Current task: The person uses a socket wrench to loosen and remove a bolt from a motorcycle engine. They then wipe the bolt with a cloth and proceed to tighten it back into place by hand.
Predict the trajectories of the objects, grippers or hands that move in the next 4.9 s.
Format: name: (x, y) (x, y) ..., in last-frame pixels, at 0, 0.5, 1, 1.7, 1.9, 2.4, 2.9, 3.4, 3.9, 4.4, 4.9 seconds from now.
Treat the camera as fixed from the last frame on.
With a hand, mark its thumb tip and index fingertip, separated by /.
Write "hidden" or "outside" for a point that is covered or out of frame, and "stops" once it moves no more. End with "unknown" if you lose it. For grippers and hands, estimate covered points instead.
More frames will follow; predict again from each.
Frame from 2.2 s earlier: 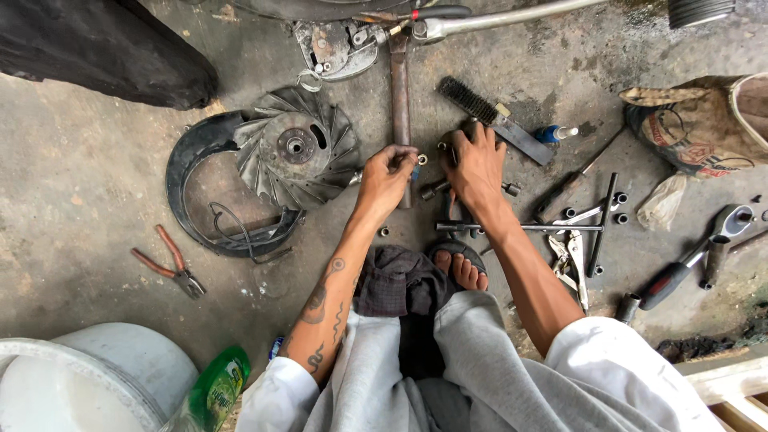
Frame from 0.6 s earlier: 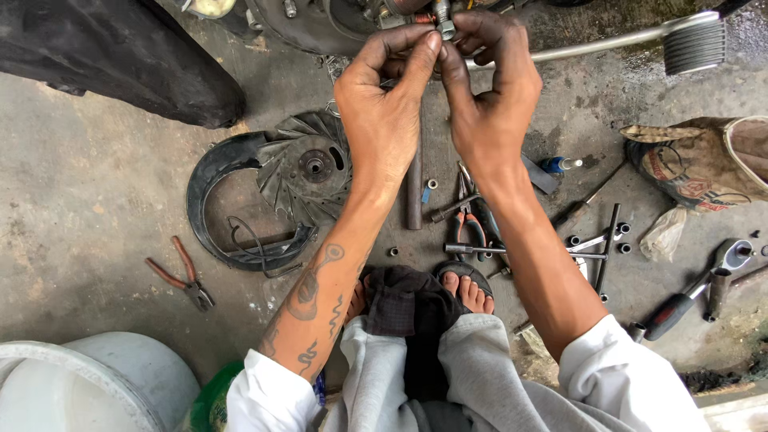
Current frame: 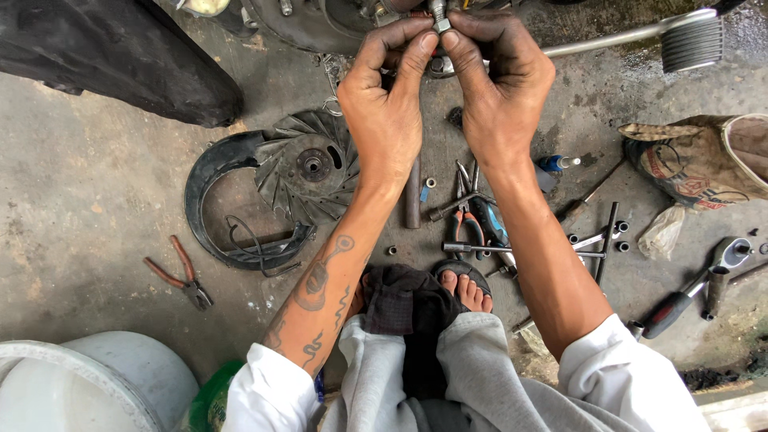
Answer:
left hand: (427, 39)/(427, 26) (430, 42)/(430, 28) (427, 40)/(427, 24) (433, 33)/(433, 20) (430, 41)/(431, 20) (435, 45)/(428, 25) (424, 46)/(426, 21) (434, 26)/(428, 36) (435, 38)/(427, 34) (428, 32)/(424, 34) (433, 30)/(432, 40)
right hand: (447, 33)/(453, 25) (451, 31)/(454, 25) (448, 29)/(452, 22) (451, 41)/(453, 28) (449, 43)/(445, 44) (452, 21)/(441, 52) (437, 20)/(434, 52) (447, 7)/(439, 41) (439, 15)/(438, 38) (447, 13)/(444, 35) (440, 4)/(448, 27)

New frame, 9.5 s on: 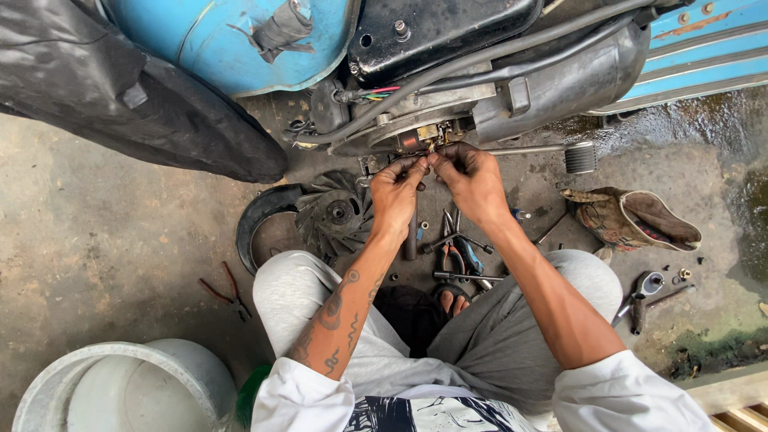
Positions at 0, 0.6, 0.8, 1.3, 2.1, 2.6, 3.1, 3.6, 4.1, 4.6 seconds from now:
right hand: (427, 157)/(430, 163) (431, 154)/(428, 168) (426, 158)/(426, 178) (427, 162)/(433, 162) (436, 158)/(433, 170) (434, 151)/(431, 172) (445, 154)/(434, 167) (437, 160)/(440, 165) (436, 160)/(437, 159) (435, 155)/(435, 155)

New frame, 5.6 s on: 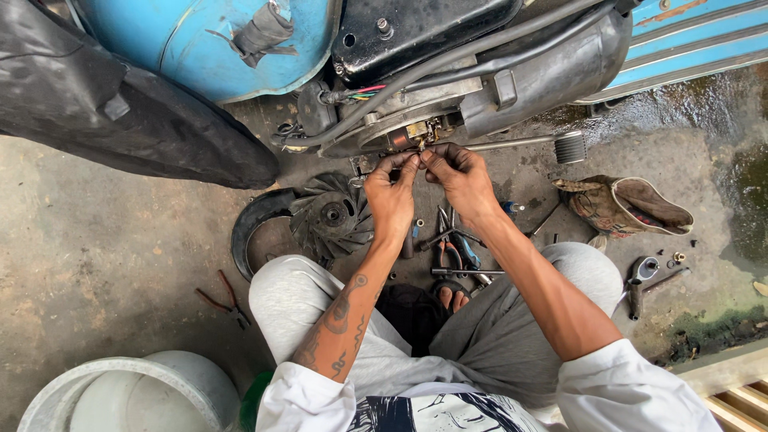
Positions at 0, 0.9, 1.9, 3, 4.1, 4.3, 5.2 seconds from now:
left hand: (417, 158)/(417, 155) (420, 156)/(418, 155) (415, 170)/(409, 180) (416, 166)/(411, 168) (418, 153)/(417, 150) stops

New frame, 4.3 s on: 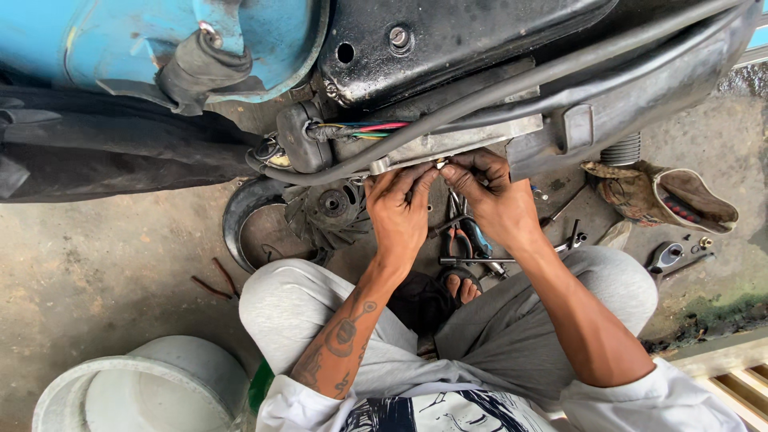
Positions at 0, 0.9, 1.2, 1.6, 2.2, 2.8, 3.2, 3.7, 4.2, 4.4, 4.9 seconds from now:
right hand: (446, 165)/(444, 167) (442, 169)/(440, 172) (445, 172)/(442, 179) (446, 174)/(440, 181) (441, 169)/(440, 170) (439, 173)/(441, 174) (438, 173)/(441, 178) (436, 169)/(439, 174) (430, 176)/(439, 181) (442, 176)/(444, 182) (437, 175)/(445, 178)

